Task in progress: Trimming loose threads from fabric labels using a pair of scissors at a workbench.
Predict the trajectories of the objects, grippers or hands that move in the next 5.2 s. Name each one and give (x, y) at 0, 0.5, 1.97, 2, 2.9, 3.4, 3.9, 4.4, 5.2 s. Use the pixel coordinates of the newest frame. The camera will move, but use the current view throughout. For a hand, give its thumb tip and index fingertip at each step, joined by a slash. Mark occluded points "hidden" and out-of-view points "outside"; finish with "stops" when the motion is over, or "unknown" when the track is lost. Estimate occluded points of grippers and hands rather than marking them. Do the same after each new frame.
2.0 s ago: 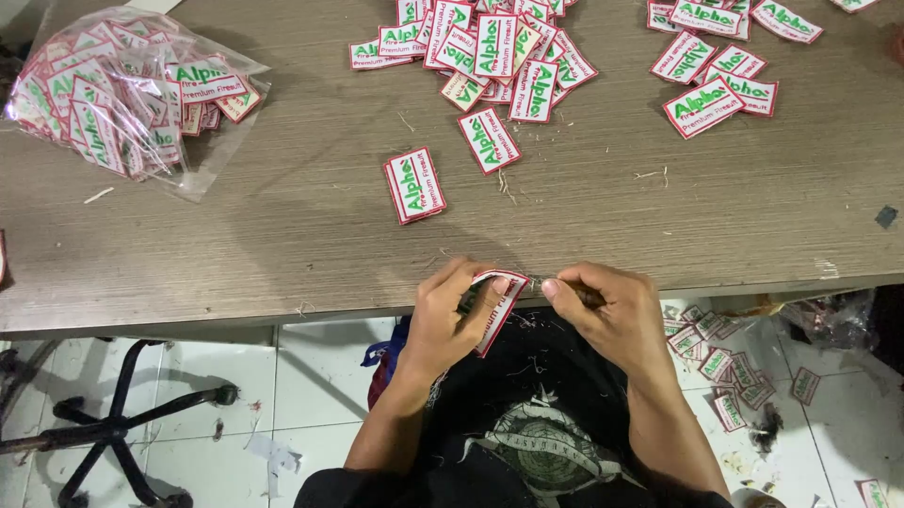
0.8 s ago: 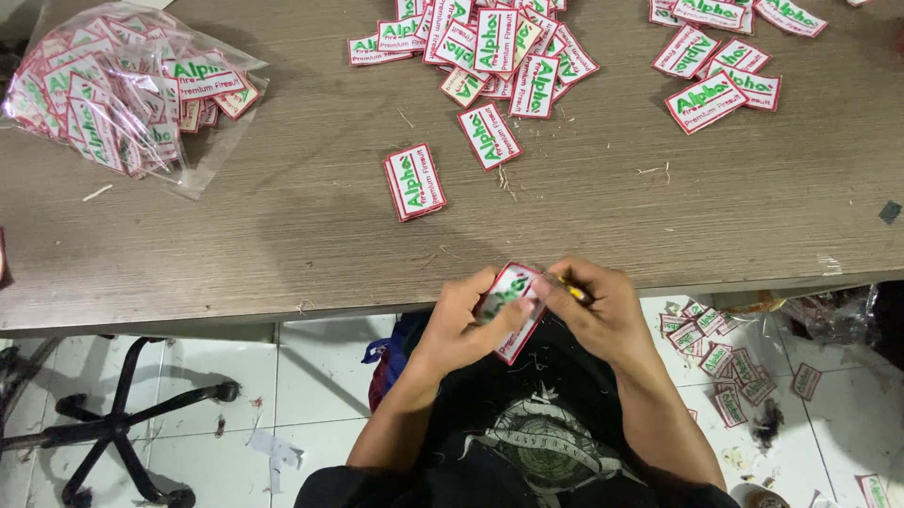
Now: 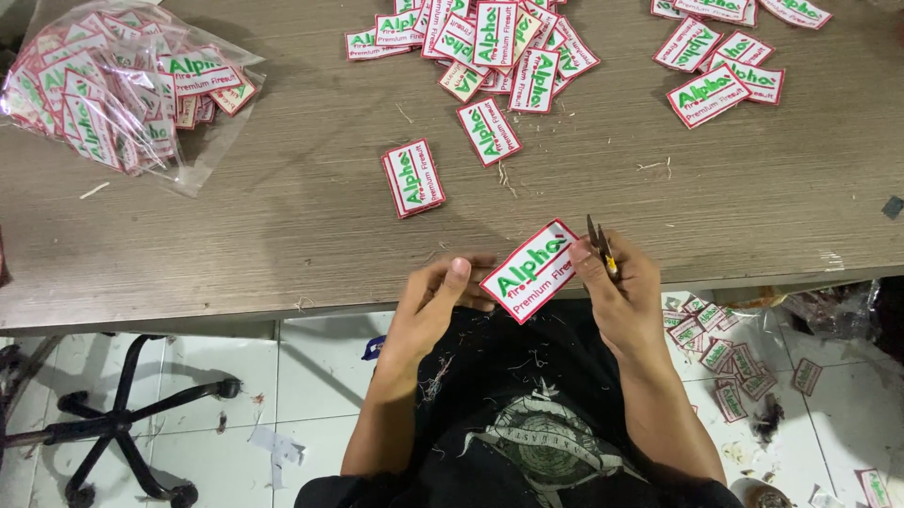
yellow-handled thread snips: (603, 250) (597, 249) (565, 166) (564, 169) (516, 183) (497, 205) (532, 219) (576, 226) (621, 217)
red-bordered Alpha fabric label: (533, 271) (530, 270) (536, 71) stops
red-bordered Alpha fabric label: (415, 176) (415, 176) (415, 176) (415, 176) (446, 211) (447, 217) (479, 242) (510, 236) (550, 212)
left hand: (464, 260)/(494, 260) (461, 266)/(515, 288) (414, 214)/(402, 188) (423, 217)/(410, 188) (439, 234)/(417, 198) (422, 219)/(426, 214) (436, 218)/(437, 224) (484, 262)/(485, 279) (453, 228)/(470, 226)
right hand: (580, 243)/(571, 258) (574, 242)/(564, 257) (540, 168)/(543, 154) (539, 170)/(534, 164) (503, 186)/(498, 178) (473, 222)/(480, 208) (493, 220)/(505, 229) (540, 211)/(542, 226) (591, 201)/(584, 205)

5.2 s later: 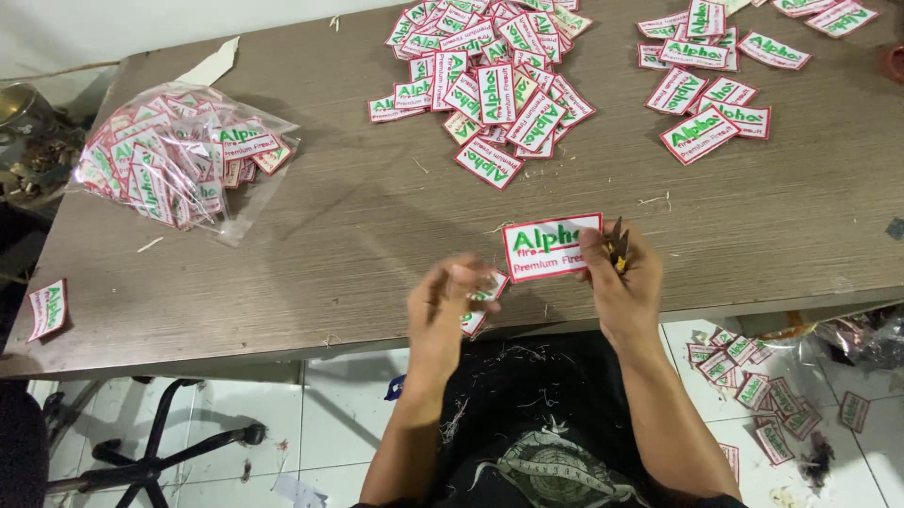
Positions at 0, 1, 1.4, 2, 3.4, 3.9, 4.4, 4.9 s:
yellow-handled thread snips: (617, 248) (548, 287) (544, 296) (544, 297) (566, 306) (605, 275) (626, 261) (550, 300)
red-bordered Alpha fabric label: (554, 247) (504, 301) (511, 312) (517, 335) (526, 331) (551, 301) (558, 275) (543, 281)
left hand: (463, 264)/(479, 262) (503, 285)/(505, 279) (503, 295)/(512, 302) (505, 300)/(518, 309) (519, 308)/(523, 304) (558, 352)/(556, 344) (541, 326)/(538, 307) (507, 310)/(514, 293)
right hand: (588, 236)/(583, 239) (534, 297)/(552, 282) (527, 302)/(547, 289) (551, 302)/(553, 296) (536, 313)/(549, 305) (569, 272)/(573, 276) (600, 253)/(594, 268) (535, 304)/(556, 294)

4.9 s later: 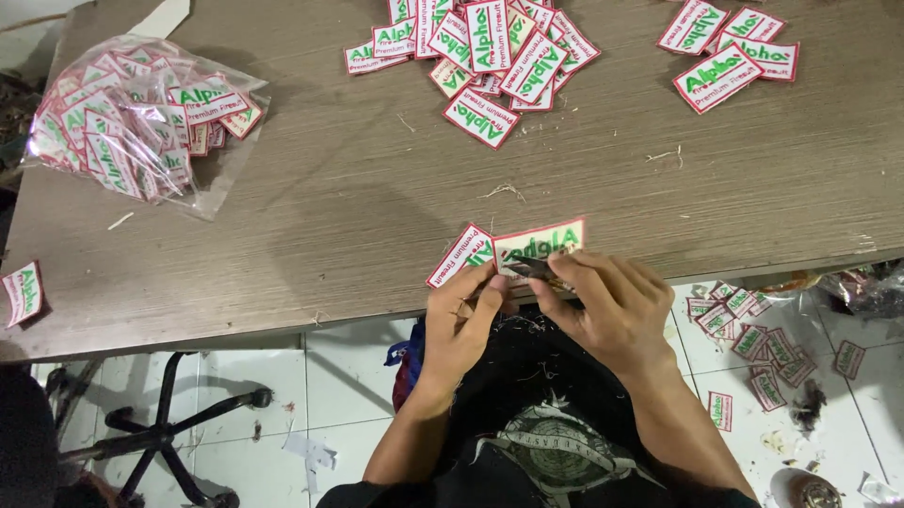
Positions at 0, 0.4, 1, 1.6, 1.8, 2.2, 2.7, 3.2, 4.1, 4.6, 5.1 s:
yellow-handled thread snips: (547, 272) (541, 271) (556, 265) (548, 273) (552, 271) (552, 274) (571, 267) (567, 247) (575, 276) (606, 257) (591, 287)
red-bordered Alpha fabric label: (540, 250) (537, 257) (535, 265) (542, 264) (543, 265) (544, 263) (539, 277) (522, 274) (517, 304) (542, 264) (529, 247)
right hand: (531, 277)/(554, 266) (529, 279)/(547, 260) (540, 268)/(558, 246) (528, 281)/(548, 259) (540, 280)/(556, 263) (535, 278)/(552, 259) (548, 271)/(560, 275) (572, 261)/(569, 245) (542, 289)/(575, 262) (582, 253)/(584, 266) (551, 288)/(561, 270)

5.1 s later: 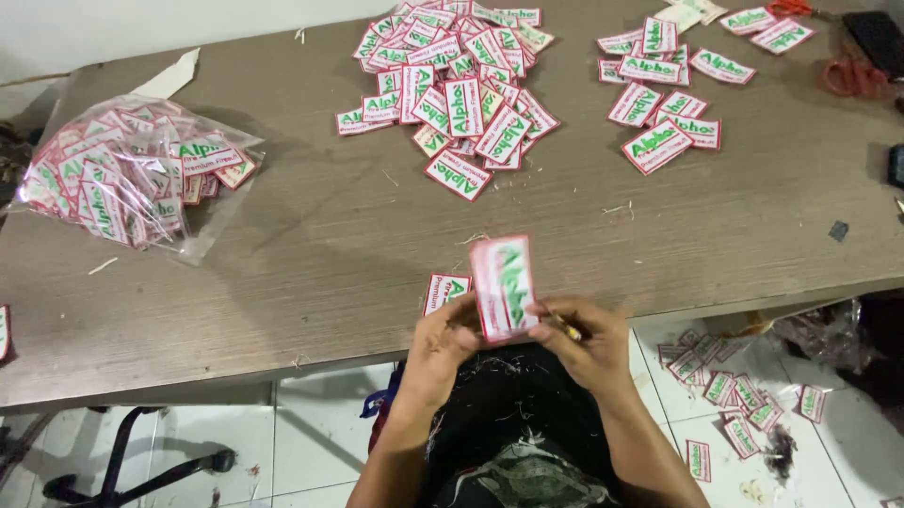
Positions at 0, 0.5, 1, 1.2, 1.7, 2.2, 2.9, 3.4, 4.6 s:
yellow-handled thread snips: (561, 325) (549, 324) (527, 331) (532, 322) (529, 314) (535, 315) (527, 339) (534, 328) (535, 332)
red-bordered Alpha fabric label: (504, 288) (498, 300) (487, 313) (484, 329) (494, 344) (493, 346) (492, 357) (497, 353) (497, 363)
left hand: (475, 332)/(492, 291) (467, 301)/(446, 315) (472, 306)/(469, 290) (474, 305)/(472, 295) (483, 316)/(491, 318) (485, 316)/(489, 312) (502, 328)/(500, 332) (489, 322)/(495, 322) (490, 332)/(498, 337)
right hand: (525, 326)/(534, 309) (516, 327)/(527, 315) (506, 332)/(514, 317) (533, 330)/(540, 312) (514, 314)/(531, 302) (522, 320)/(538, 307) (529, 343)/(537, 332) (521, 335)/(538, 319) (523, 334)/(536, 320)

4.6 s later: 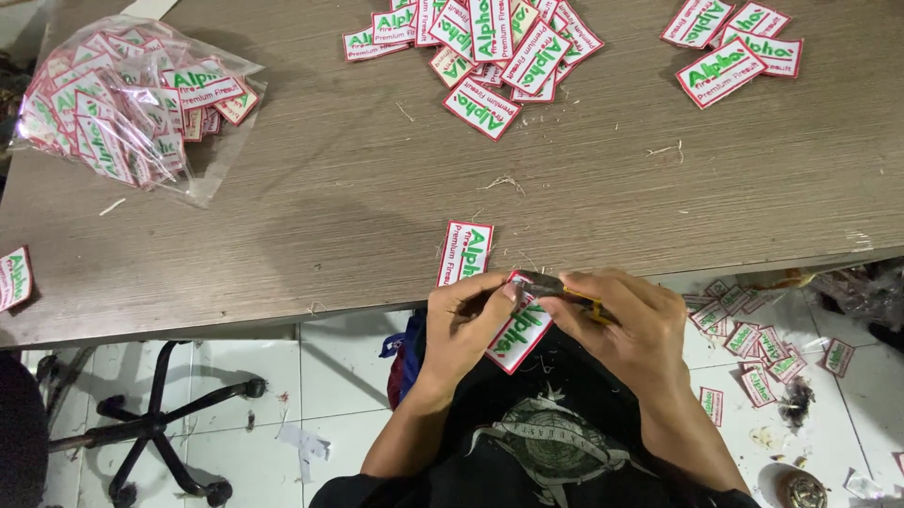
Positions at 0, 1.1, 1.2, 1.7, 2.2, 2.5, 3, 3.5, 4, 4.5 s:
yellow-handled thread snips: (562, 292) (569, 282) (570, 280) (575, 279) (551, 286) (560, 283) (552, 287) (551, 290) (547, 291) (569, 291)
red-bordered Alpha fabric label: (518, 323) (508, 301) (516, 301) (534, 301) (530, 288) (526, 282) (536, 281) (535, 291) (520, 312) (511, 321)
left hand: (512, 289)/(520, 296) (525, 289)/(523, 273) (519, 295)/(515, 287) (509, 275)/(511, 272) (501, 275)/(504, 267) (516, 283)/(506, 267) (516, 287)/(511, 280) (513, 294)/(507, 285) (502, 293)/(506, 291) (498, 296)/(508, 296)
right hand: (548, 293)/(564, 279) (549, 283)/(548, 294) (550, 278)/(549, 280) (554, 301)/(576, 266) (533, 292)/(556, 279) (544, 287)/(570, 275) (536, 290)/(559, 273) (543, 290)/(561, 283) (540, 295)/(558, 291) (557, 290)/(577, 284)

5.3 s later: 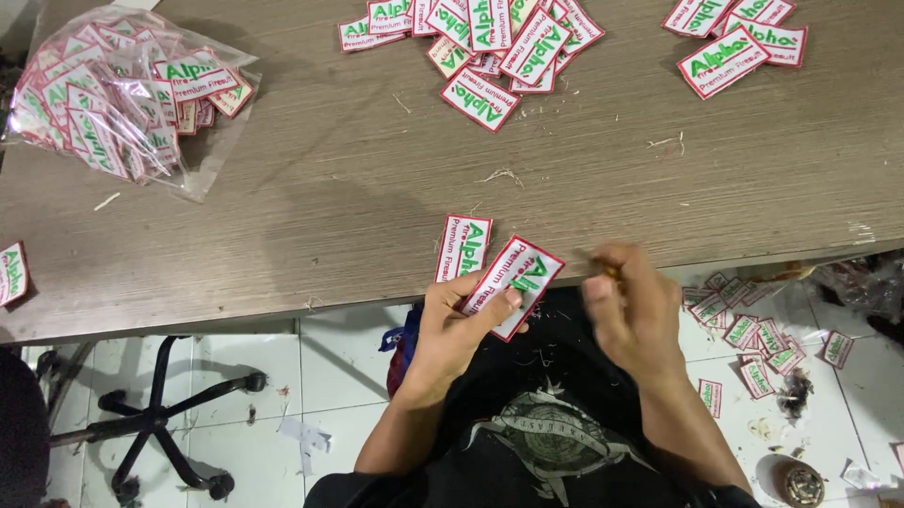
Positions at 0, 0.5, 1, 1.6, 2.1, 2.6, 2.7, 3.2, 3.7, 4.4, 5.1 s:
yellow-handled thread snips: (610, 272) (570, 288) (572, 286) (573, 289) (572, 293) (589, 305) (564, 294) (611, 292) (566, 278) (550, 277) (569, 270)
left hand: (532, 296)/(526, 295) (523, 297)/(519, 292) (518, 292)/(514, 289) (526, 295)/(518, 294) (519, 286)/(515, 285) (520, 284)/(530, 287) (528, 292)/(535, 302) (520, 278)/(522, 291) (515, 278)/(506, 307) (515, 277)/(503, 316) (507, 277)/(504, 305)
right hand: (598, 280)/(594, 263) (551, 288)/(569, 273) (556, 291)/(579, 276) (558, 287)/(586, 276) (556, 292)/(583, 283) (545, 300)/(563, 272) (540, 280)/(544, 264) (634, 341)/(592, 282) (548, 285)/(571, 274) (540, 284)/(556, 290) (563, 274)/(567, 252)

